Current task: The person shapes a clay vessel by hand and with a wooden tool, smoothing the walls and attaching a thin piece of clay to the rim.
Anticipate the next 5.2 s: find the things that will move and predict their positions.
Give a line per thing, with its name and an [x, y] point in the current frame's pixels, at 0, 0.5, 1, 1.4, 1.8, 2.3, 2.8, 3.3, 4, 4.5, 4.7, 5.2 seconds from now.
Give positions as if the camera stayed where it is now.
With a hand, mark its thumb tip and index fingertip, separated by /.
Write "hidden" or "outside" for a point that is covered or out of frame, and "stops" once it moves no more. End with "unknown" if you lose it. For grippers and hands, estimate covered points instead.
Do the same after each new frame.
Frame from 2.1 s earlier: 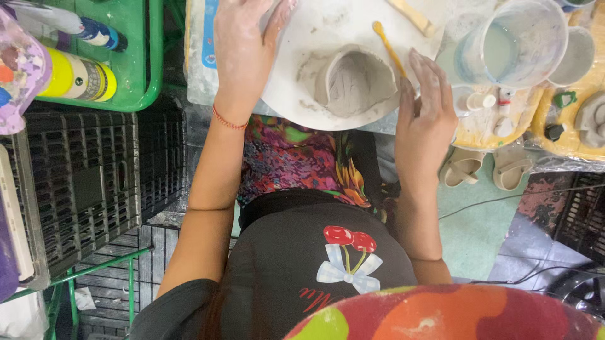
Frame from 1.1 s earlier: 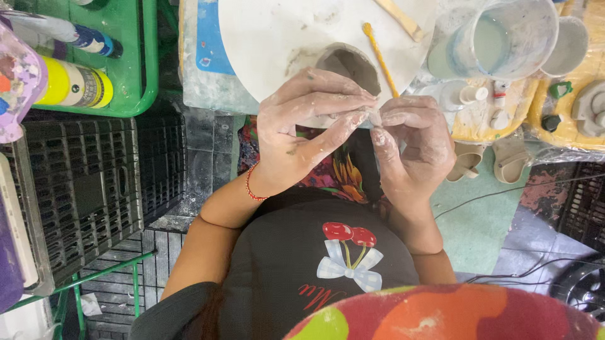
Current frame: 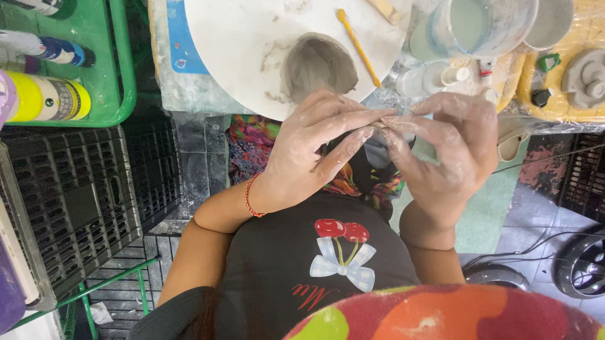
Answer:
flat tapered gray clay scrap: [376, 125] [378, 133] [278, 27] stops
small thin gray clay piece: hidden hidden [495, 11] [496, 11] [501, 8] [413, 148] hidden hidden [383, 185] [374, 192] hidden hidden
left hand: [365, 137]/[385, 110] [363, 137]/[381, 111] [265, 33]/[257, 4] [265, 27]/outside [281, 51]/[251, 3] [398, 159]/[408, 132] [385, 179]/[399, 157] [375, 184]/[388, 168] [375, 192]/[393, 165] [368, 197]/[386, 173] [376, 187]/[385, 175] [377, 162]/[397, 156]
right hand: [382, 127]/[405, 118] [446, 112]/[469, 110] [504, 24]/[532, 11] [519, 25]/[534, 19] [507, 20]/[526, 12] [416, 150]/[419, 146] [400, 171]/[404, 166] [391, 179]/[398, 173] [386, 196]/[389, 177] [378, 193]/[386, 185] [384, 182]/[389, 178] [390, 170]/[396, 167]

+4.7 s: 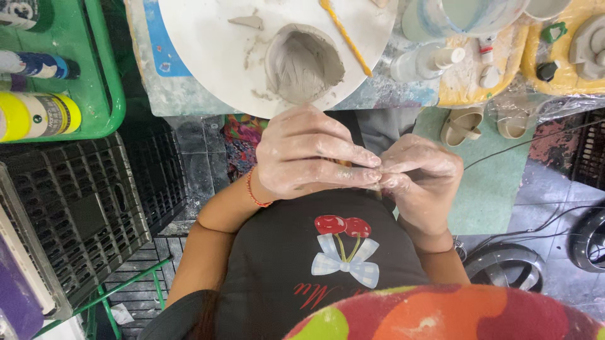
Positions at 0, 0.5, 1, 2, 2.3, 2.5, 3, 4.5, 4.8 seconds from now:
left hand: [365, 184]/[373, 173] [367, 157]/[386, 151] [374, 170]/[381, 154] [325, 158]/[348, 124] [282, 157]/[297, 133] [234, 126]/[212, 86] [272, 82]/[248, 37] [274, 75]/[262, 34] [275, 75]/[263, 34]
right hand: [376, 177]/[383, 171] [382, 163]/[389, 159] [383, 159]/[384, 161] [377, 146]/[381, 136] [382, 148]/[382, 160] [356, 157]/[361, 163] [328, 136]/[335, 136] [304, 133]/[308, 125] [300, 120]/[303, 108]

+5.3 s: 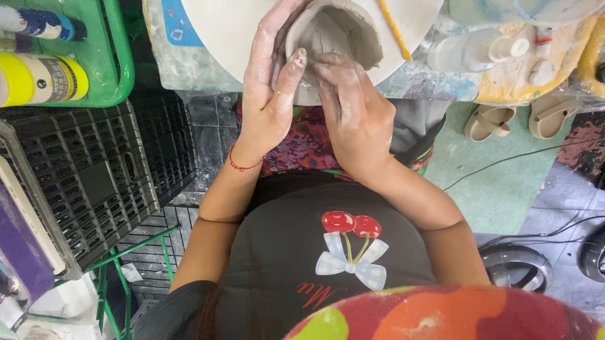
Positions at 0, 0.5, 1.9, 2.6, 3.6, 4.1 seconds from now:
yellow wooden sculpting tool: [393, 25] [393, 25] [393, 25] [447, 38] [333, 89] [334, 89]
left hand: [301, 57]/[292, 9] [299, 56]/[292, 11] [299, 56]/[292, 9] [289, 54]/[293, 5] [287, 60]/[293, 11] [287, 61]/[291, 13]
right hand: [321, 77]/[322, 63] [311, 84]/[311, 66] [352, 108]/[345, 95] [440, 75]/[454, 71] [339, 99]/[341, 88] [337, 100]/[341, 85]

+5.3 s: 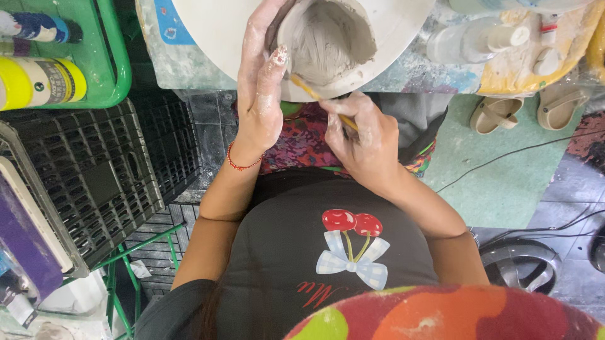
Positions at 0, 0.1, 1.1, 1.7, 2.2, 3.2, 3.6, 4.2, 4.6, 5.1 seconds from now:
yellow wooden sculpting tool: [325, 103] [323, 106] [332, 102] [325, 95] [327, 84] [337, 77] [323, 84] [310, 74] [310, 80] [323, 84]
right hand: [330, 114]/[331, 102] [327, 119]/[326, 106] [340, 109]/[341, 94] [327, 100]/[340, 87] [332, 88]/[346, 81] [342, 82]/[351, 70] [315, 107]/[327, 99] [311, 102]/[314, 92] [307, 106]/[316, 98] [325, 107]/[334, 105]

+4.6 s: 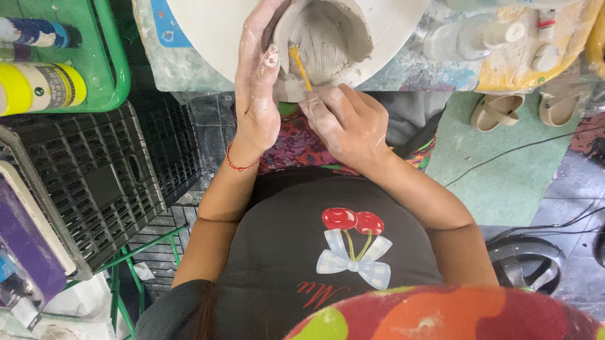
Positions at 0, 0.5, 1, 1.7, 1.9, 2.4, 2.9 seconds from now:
yellow wooden sculpting tool: [306, 81] [321, 85] [324, 74] [363, 88] [349, 76] [344, 80] [357, 105]
left hand: [271, 57]/[279, 7] [274, 58]/[282, 14] [266, 58]/[275, 12] [283, 65]/[281, 11] [282, 66]/[279, 12] stops
right hand: [304, 107]/[313, 99] [322, 108]/[331, 106] [327, 102]/[331, 99] [365, 98]/[376, 97] [352, 92]/[358, 91] [348, 94]/[354, 89] [361, 114]/[374, 113]

